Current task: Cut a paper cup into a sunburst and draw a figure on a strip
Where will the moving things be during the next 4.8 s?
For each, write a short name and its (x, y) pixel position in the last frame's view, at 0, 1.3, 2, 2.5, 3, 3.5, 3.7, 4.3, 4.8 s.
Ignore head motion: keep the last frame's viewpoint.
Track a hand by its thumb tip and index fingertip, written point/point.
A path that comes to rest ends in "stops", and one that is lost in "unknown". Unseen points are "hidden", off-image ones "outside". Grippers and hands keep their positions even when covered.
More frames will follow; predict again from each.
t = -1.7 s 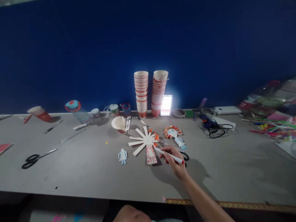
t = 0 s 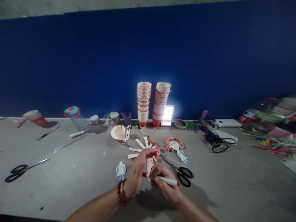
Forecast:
paper cup sunburst with red figure: (147, 151) (149, 153) (141, 148) (141, 148) (137, 145) (138, 145) stops
white marker with red cap: (162, 179) (161, 139) stops
black-handled scissors: (179, 171) (179, 171) (183, 172) (183, 180) (158, 174) (158, 175) (157, 174) stops
left hand: (143, 157)/(154, 151) (150, 160)/(153, 165) (145, 157)/(146, 160) (145, 156)/(145, 160) (140, 153)/(141, 157) (141, 153)/(142, 156) (141, 154)/(142, 156) (144, 156)/(146, 155) (144, 155)/(145, 159)
right hand: (157, 175)/(155, 178) (151, 172)/(154, 174) (189, 176)/(186, 172) (186, 186)/(186, 185) (156, 179)/(164, 178) (154, 180)/(163, 180) (154, 179)/(164, 180) (153, 175)/(161, 181) (153, 175)/(162, 182)

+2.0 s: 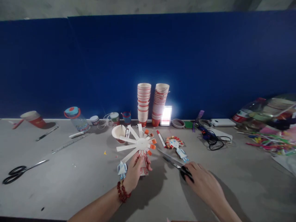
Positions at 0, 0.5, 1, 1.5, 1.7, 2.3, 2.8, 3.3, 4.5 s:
black-handled scissors: (181, 169) (181, 176) (158, 170) (158, 171) (157, 170) (155, 169) (156, 168) (156, 168) (157, 175)
right hand: (188, 173)/(185, 169) (185, 181)/(185, 181) (156, 176)/(164, 175) (154, 177)/(163, 177) (154, 176)/(163, 177) (153, 172)/(161, 178) (154, 172)/(162, 179) (154, 172)/(162, 178) (154, 182)/(163, 179)

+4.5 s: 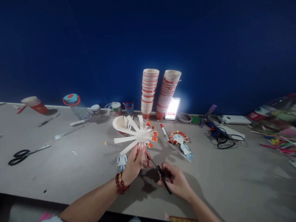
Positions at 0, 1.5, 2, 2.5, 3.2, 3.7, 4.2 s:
paper cup sunburst with red figure: (141, 138) (144, 144) (143, 144) (144, 144) (144, 144) (145, 146) (141, 141)
black-handled scissors: (160, 173) hidden hidden (178, 171) stops
left hand: (146, 147)/(147, 150) (140, 158)/(144, 151) unknown
right hand: (155, 178)/(165, 175) (151, 150)/(150, 148) (151, 149)/(149, 149) (150, 148)/(147, 147) (151, 147)/(151, 152) (151, 147)/(152, 150) (151, 148)/(150, 150)

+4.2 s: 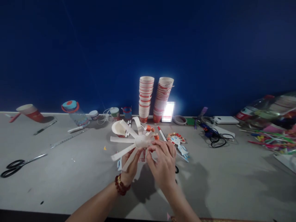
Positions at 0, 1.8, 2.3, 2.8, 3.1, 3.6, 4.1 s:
right hand: (150, 149)/(149, 151) (147, 148)/(149, 151) (148, 148)/(149, 151) (150, 148)/(150, 152) (150, 148)/(149, 152) (151, 148)/(150, 152) (172, 172)/(171, 167)

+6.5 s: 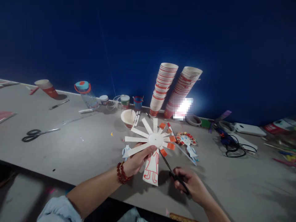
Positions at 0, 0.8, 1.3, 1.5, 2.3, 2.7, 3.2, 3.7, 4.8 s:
left hand: (155, 146)/(156, 145) (156, 149)/(156, 153) (155, 146)/(157, 151) (155, 146)/(156, 152) (156, 147)/(158, 151) (156, 148)/(158, 151) (157, 149)/(156, 149) (156, 149)/(156, 150) (156, 149)/(157, 152)
right hand: (172, 182)/(177, 182) (181, 185)/(171, 188) (182, 180)/(172, 185) (182, 178)/(172, 185) (180, 177)/(171, 183) (181, 180)/(171, 183) (178, 183)/(173, 183) (179, 182)/(171, 185) (180, 186)/(172, 184)

